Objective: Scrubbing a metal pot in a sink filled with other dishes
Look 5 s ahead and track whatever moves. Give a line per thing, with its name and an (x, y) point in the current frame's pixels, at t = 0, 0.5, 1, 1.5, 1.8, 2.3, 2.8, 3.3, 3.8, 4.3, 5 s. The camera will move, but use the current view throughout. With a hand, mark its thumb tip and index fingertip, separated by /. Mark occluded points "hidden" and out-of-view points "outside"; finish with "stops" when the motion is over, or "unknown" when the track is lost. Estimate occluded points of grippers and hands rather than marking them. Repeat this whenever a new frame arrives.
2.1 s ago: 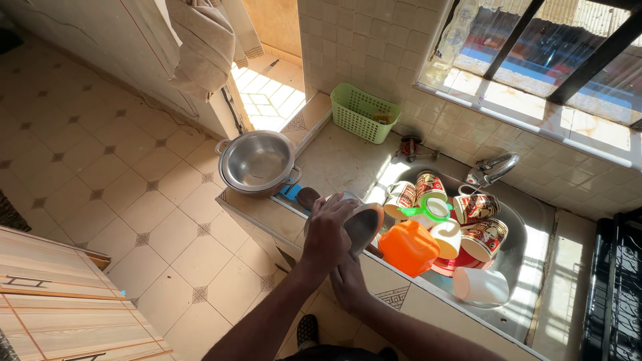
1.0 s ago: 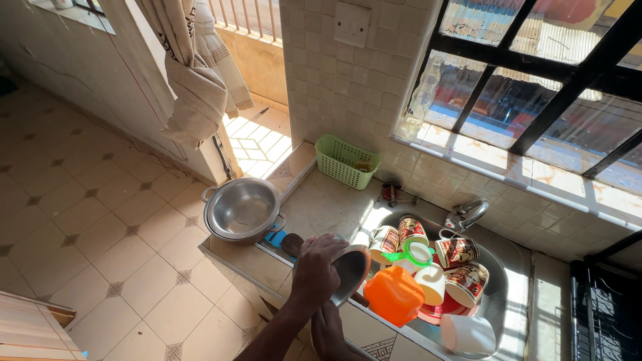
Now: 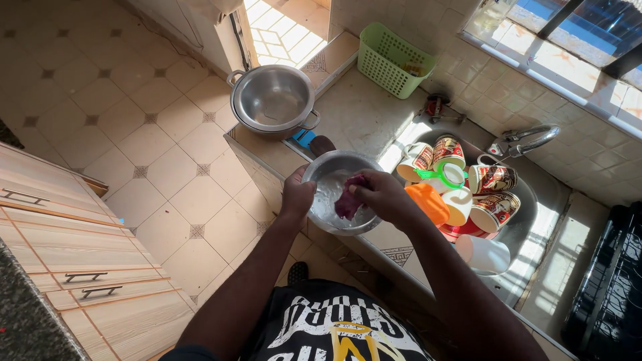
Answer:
purple scouring pad: (349, 199) (333, 196) (346, 183) (331, 178) (328, 183) (322, 191) (330, 231) (326, 222) (322, 213) (312, 207) (328, 232)
left hand: (317, 189)/(321, 167) (312, 183)/(318, 161) (311, 184)/(320, 161) (314, 180)/(320, 158) (314, 177)/(323, 156) (308, 177)/(315, 153) (319, 175)/(340, 160) (315, 175)/(326, 153) (317, 164)/(329, 147) (315, 173)/(330, 155) (318, 180)/(335, 167)
right hand: (352, 189)/(347, 182) (342, 189)/(354, 188) (344, 196)/(353, 195) (336, 183)/(340, 182) (317, 209)/(317, 207) (309, 198)/(313, 198) (330, 227)/(337, 229) (314, 193)/(314, 191) (331, 216)/(323, 222) (311, 203)/(312, 205) (338, 225)/(338, 229)

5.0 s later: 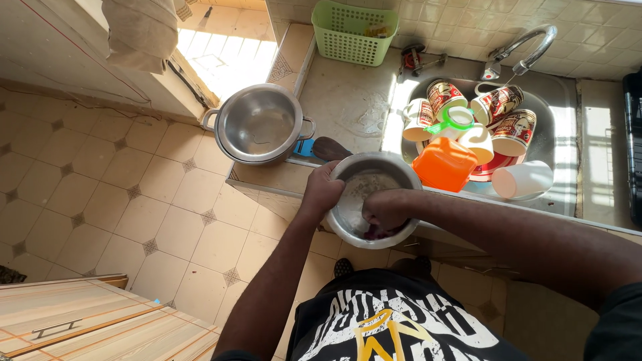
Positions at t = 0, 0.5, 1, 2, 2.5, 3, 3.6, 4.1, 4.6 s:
small handleless metal pot: (372, 199) (372, 188) (367, 182) (366, 180) (365, 180) (369, 182) (376, 181) (385, 182) (371, 201)
purple scouring pad: (375, 231) (365, 222) (355, 213) (352, 170) (348, 189) (345, 206) (373, 211) (384, 215) (414, 180)
left hand: (343, 186)/(352, 166) (338, 192)/(335, 167) (335, 190)/(330, 166) (335, 182)/(331, 158) (330, 181)/(331, 155) (333, 181)/(334, 155) (340, 177)/(343, 149) (348, 173)/(366, 165) (341, 162)/(338, 185)
right hand: (381, 220)/(384, 224) (343, 202)/(349, 202) (353, 214)/(367, 211) (363, 184)/(363, 183) (337, 205)/(342, 204) (344, 210)/(346, 210) (373, 222)/(366, 213) (397, 221)/(385, 206) (405, 181)/(397, 175)

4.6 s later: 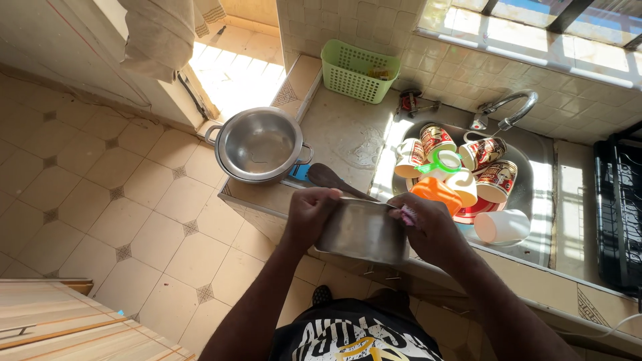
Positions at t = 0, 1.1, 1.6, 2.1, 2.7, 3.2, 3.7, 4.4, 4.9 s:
small handleless metal pot: (363, 230) (371, 222) (370, 217) (362, 212) (373, 215) (375, 219) (367, 211) (368, 198) (376, 206)
purple scouring pad: (406, 215) (435, 196) (433, 196) (434, 199) (389, 185) (393, 200) hidden hidden hidden
left hand: (339, 189)/(333, 211) (330, 187)/(330, 213) (330, 198)/(324, 224) (329, 206)/(331, 227) (362, 217)/(365, 229) (361, 215)/(367, 229) (368, 210)/(372, 230) (368, 196)/(370, 219) (363, 210)/(365, 233)
right hand: (398, 215)/(390, 208) (420, 187)/(405, 185) (449, 191)/(441, 185) (447, 202)/(445, 185) (392, 210)/(387, 184) (402, 203)/(393, 200) (380, 200)/(372, 173) (373, 201)/(376, 173) (369, 164)/(362, 175)

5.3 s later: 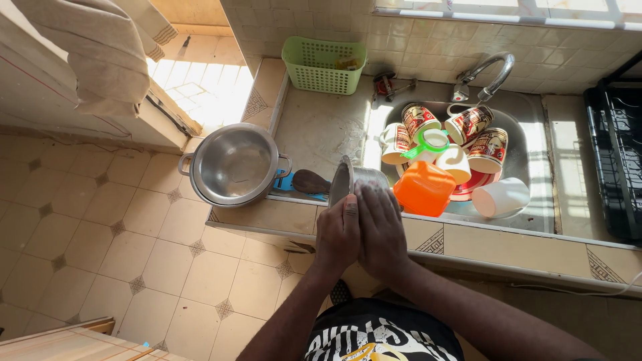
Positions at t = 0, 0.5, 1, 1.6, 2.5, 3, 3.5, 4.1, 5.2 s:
small handleless metal pot: (358, 194) (349, 202) (358, 218) (363, 210) (358, 206) (361, 215) (360, 202) (360, 222) (359, 215)
left hand: (348, 196)/(358, 222) (343, 215)/(348, 238) (349, 271)/(349, 265) (359, 225)/(379, 228) (354, 199)/(356, 216) (347, 219)/(355, 233) (353, 211)/(357, 225) (349, 253)/(352, 259) (344, 241)/(350, 252)
right hand: (350, 230)/(353, 194) (352, 191)/(346, 168) (346, 176)/(331, 175) (362, 183)/(353, 170) (359, 185)/(352, 166) (351, 171)/(346, 181) (365, 237)/(357, 207) (341, 174)/(340, 185) (348, 179)/(340, 181)

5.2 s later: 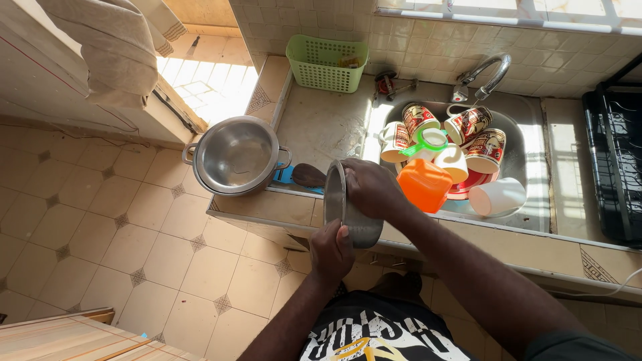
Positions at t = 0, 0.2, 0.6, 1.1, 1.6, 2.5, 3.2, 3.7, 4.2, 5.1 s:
small handleless metal pot: (353, 206) (354, 216) (352, 205) (347, 199) (343, 202) (344, 205) (342, 195) (345, 208) (339, 194) (341, 195)
left hand: (337, 230)/(344, 242) (341, 260)/(346, 260) (333, 253)/(339, 243) (330, 235)/(342, 240) (333, 174)/(347, 190) (333, 203)/(338, 210) (327, 195)/(335, 210) (327, 224)/(331, 236) (328, 208)/(347, 204) (329, 195)/(337, 203)
right hand: (345, 172)/(337, 174) (342, 172)/(343, 187) (349, 161)/(338, 168) (346, 163)/(334, 160) (336, 215)/(334, 188) (320, 163)/(334, 175) (334, 194)/(332, 167) (335, 162)/(342, 174) (332, 167)/(323, 154) (329, 162)/(329, 170)

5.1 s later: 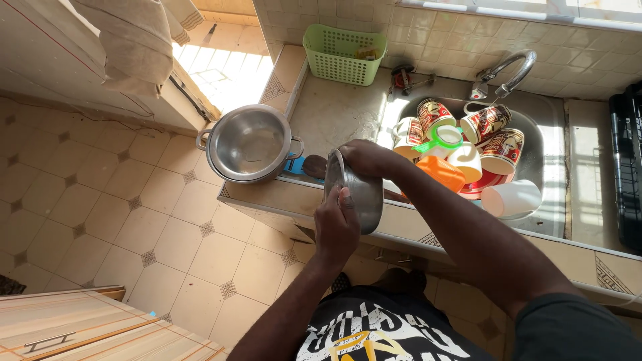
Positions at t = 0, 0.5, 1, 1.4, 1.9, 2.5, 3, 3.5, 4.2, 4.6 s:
small handleless metal pot: (354, 192) (348, 193) (351, 198) (354, 200) (353, 192) (356, 204) (357, 197) (363, 183) (367, 195) (368, 196)
purple scouring pad: hidden hidden hidden hidden (361, 176) (363, 170) (364, 166) (363, 181) (363, 157) hidden
left hand: (342, 191)/(349, 200) (340, 186)/(354, 198) (341, 197)/(351, 219) (341, 200)/(350, 223) (343, 196)/(353, 217) (343, 208)/(351, 229) (363, 183)/(371, 185) (351, 174)/(360, 191) (362, 193)/(366, 198) (362, 196)/(365, 197)
right hand: (343, 158)/(342, 166) (349, 175)/(342, 158) (351, 165)/(338, 160) (351, 157)/(356, 170) (363, 202)/(358, 178) (357, 164)/(353, 168) (364, 164)/(354, 154) (358, 223)/(361, 185) (370, 158)/(358, 151) (372, 155)/(354, 153)

